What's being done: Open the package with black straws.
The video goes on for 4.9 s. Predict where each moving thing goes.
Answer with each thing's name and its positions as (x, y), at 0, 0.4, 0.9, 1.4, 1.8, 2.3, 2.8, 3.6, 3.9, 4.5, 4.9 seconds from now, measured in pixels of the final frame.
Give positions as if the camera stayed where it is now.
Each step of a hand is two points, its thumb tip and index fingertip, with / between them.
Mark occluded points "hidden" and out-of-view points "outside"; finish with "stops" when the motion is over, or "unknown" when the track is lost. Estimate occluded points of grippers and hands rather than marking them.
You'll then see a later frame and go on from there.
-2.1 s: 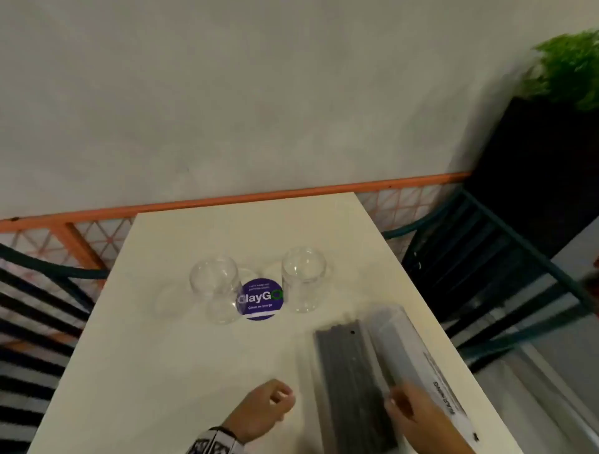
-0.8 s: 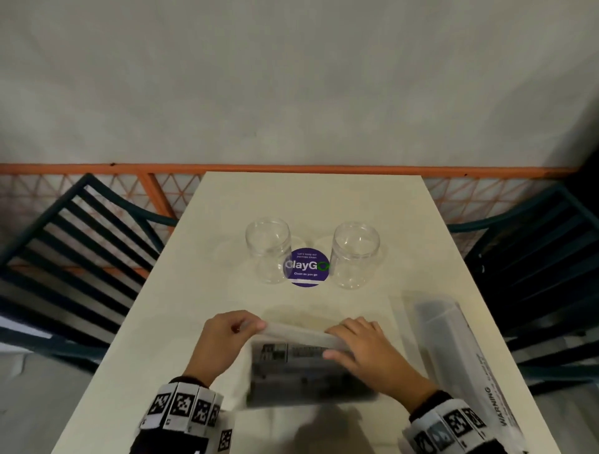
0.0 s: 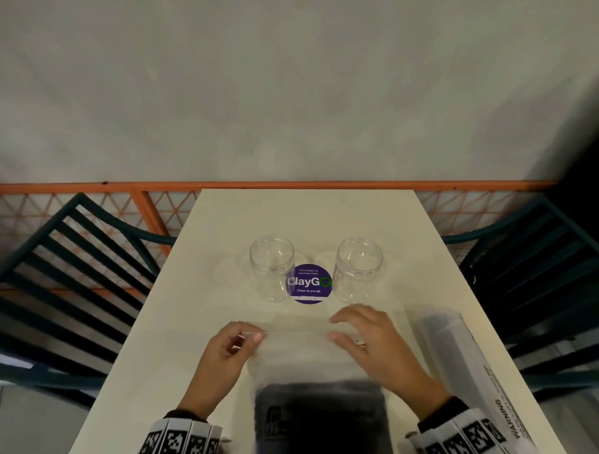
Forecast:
frosted plastic bag with circled L: (314, 388) (290, 370) (300, 367) (295, 366) (294, 367) (307, 360) (308, 370) (300, 367) (307, 364) (306, 364) (299, 355)
bundle of black straws: (321, 418) (297, 400) (309, 394) (312, 396) (301, 398) (307, 400) (314, 395) (306, 395) (312, 393) (308, 397) (298, 392)
left hand: (266, 335)/(267, 339) (218, 315)/(224, 322) (316, 319)/(322, 305) (342, 328)/(338, 327) (285, 315)/(285, 317) (235, 308)/(232, 311) (332, 336)/(340, 324) (308, 323)/(307, 323) (251, 336)/(234, 332) (252, 328)/(253, 332) (239, 300)/(275, 304)
right hand: (328, 333)/(328, 327) (353, 323)/(351, 319) (347, 328)/(346, 319) (342, 329)/(337, 320) (363, 315)/(357, 314) (386, 311)/(382, 309) (358, 329)/(354, 322) (351, 316)/(343, 311) (372, 303)/(370, 297) (365, 321)/(363, 309) (343, 318)/(337, 328)

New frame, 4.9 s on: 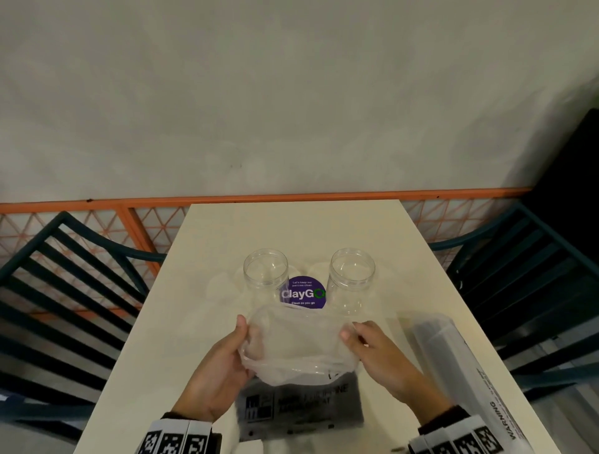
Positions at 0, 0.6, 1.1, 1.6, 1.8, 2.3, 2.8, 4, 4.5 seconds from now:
frosted plastic bag with circled L: (299, 369) (306, 357) (304, 352) (305, 341) (310, 348) (302, 361) (305, 348) (299, 352) (299, 370)
bundle of black straws: (299, 407) (317, 381) (304, 378) (304, 349) (311, 367) (303, 385) (304, 364) (300, 361) (300, 366)
left hand: (236, 317)/(273, 319) (272, 351)/(255, 328) (251, 320)/(270, 329) (255, 337)/(271, 339) (252, 345)/(272, 342) (271, 344)/(266, 334) (263, 335)/(269, 354) (245, 346)/(239, 350) (246, 365)/(250, 359)
right hand: (341, 329)/(335, 340) (351, 321)/(345, 317) (351, 328)/(343, 323) (352, 330)/(347, 312) (362, 323)/(346, 321) (353, 335)/(352, 320) (348, 339)/(341, 341) (354, 342)/(343, 334) (356, 354)/(370, 347)

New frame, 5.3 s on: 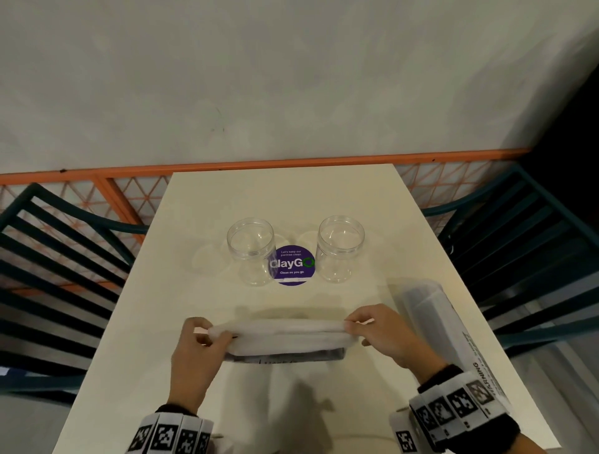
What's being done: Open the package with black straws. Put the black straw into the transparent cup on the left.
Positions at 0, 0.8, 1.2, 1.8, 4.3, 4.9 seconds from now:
frosted plastic bag with circled L: (283, 340) (283, 338) (276, 353) (256, 347) (284, 327) (278, 325)
bundle of black straws: (285, 351) (283, 340) (274, 343) (254, 326) (299, 312) (296, 302)
left hand: (231, 330)/(218, 330) (244, 329)/(248, 342) (233, 341)/(252, 330) (227, 320)/(251, 295) (237, 314)/(243, 291) (242, 307)/(245, 316)
right hand: (343, 322)/(341, 327) (311, 321)/(294, 323) (301, 363)/(277, 309) (251, 331)/(243, 309) (279, 312)/(291, 276) (285, 317)/(284, 279)

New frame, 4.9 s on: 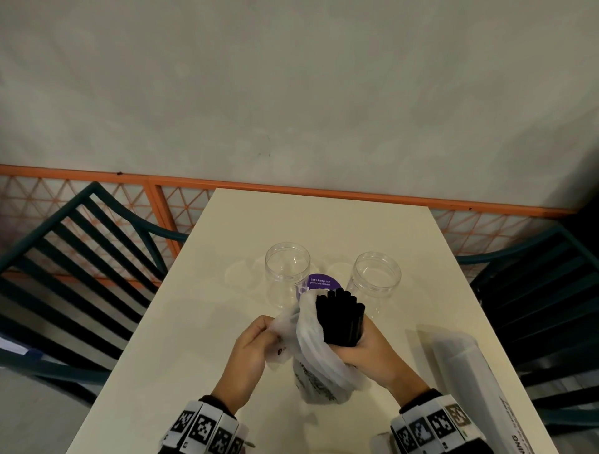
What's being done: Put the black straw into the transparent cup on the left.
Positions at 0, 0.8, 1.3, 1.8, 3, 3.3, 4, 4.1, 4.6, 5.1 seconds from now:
frosted plastic bag with circled L: (314, 356) (303, 364) (305, 360) (306, 359) (323, 355) (324, 361) (313, 369) (314, 366) (319, 359) (320, 348)
bundle of black straws: (334, 335) (315, 331) (323, 317) (309, 311) (315, 303) (328, 307) (314, 307) (311, 312) (309, 331) (307, 310)
left hand: (278, 331)/(282, 341) (270, 332)/(268, 292) (277, 347)/(271, 340) (291, 341)/(275, 332) (314, 360)/(323, 338) (336, 306)/(320, 258) (325, 307)/(311, 286) (319, 309)/(307, 285) (317, 312)/(317, 293) (301, 277)/(307, 260)
right hand: (322, 349)/(324, 310) (319, 399)/(328, 313) (317, 373)/(322, 326) (322, 370)/(332, 336) (337, 339)/(340, 313) (343, 340)/(336, 324) (329, 343)/(313, 331) (326, 341)/(310, 329) (302, 365)/(314, 323) (324, 331)/(326, 301)

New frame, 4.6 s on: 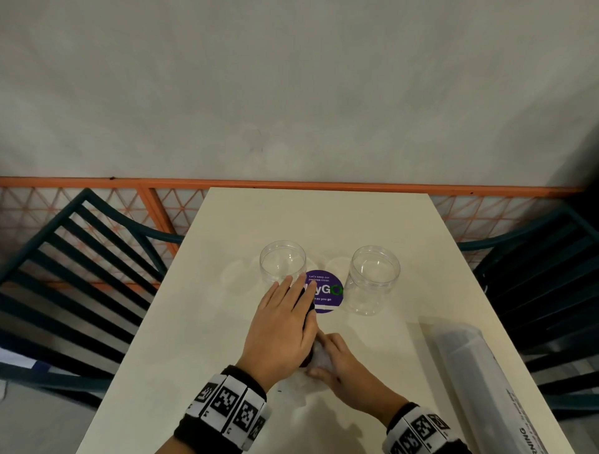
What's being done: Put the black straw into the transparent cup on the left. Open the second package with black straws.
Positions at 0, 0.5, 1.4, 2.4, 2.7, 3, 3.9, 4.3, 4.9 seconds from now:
frosted plastic bag with circled L: (318, 360) (313, 350) (313, 184) (279, 200) (274, 200) (267, 174) (317, 291) (320, 369) (334, 406)
bundle of black straws: (307, 332) (304, 312) (307, 229) (290, 243) (287, 250) stops
left hand: (312, 314)/(312, 293) (290, 281)/(297, 262) (310, 265)/(267, 223) (299, 263)/(280, 236) (283, 255)/(254, 211) (272, 226)/(253, 183) (272, 302)/(262, 298) (272, 339)/(268, 352) (244, 407)/(249, 408)
right hand: (301, 368)/(312, 323) (320, 333)/(322, 301) (323, 234)/(303, 211) (305, 275)/(280, 251) (300, 273)/(273, 256) (292, 228)/(276, 213) (381, 298)/(384, 294) (370, 375)/(357, 370) (385, 378)/(406, 387)

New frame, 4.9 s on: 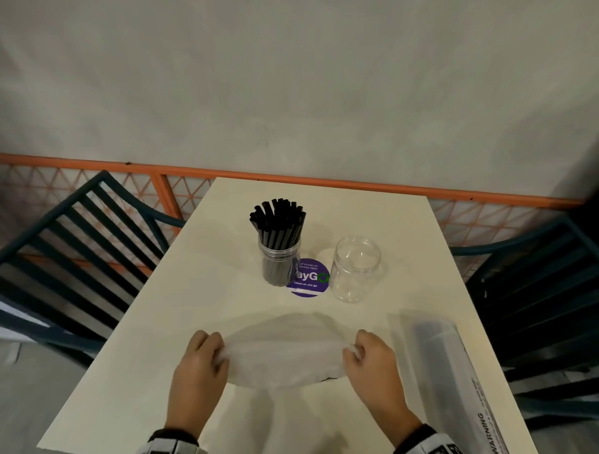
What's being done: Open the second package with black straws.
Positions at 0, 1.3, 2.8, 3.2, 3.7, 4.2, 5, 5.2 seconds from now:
frosted plastic bag with circled L: (285, 354) (131, 342) (242, 325) stops
black-zip package of black straws: (449, 386) (449, 386) (365, 405) (369, 408) (384, 371) (394, 377) (387, 365) (389, 363)
left hand: (218, 364)/(219, 360) (196, 389)/(213, 348) (320, 358)/(318, 354) (320, 327)/(325, 331) (308, 278)/(313, 275) (469, 317)/(466, 309) (353, 292)/(346, 289) (307, 282)/(308, 280)
right hand: (351, 352)/(365, 358) (220, 381)/(241, 358) outside/(389, 405) (460, 379)/(456, 381) (485, 329)/(473, 328) (455, 322)/(448, 315) (496, 312)/(483, 314) (514, 308)/(500, 310)

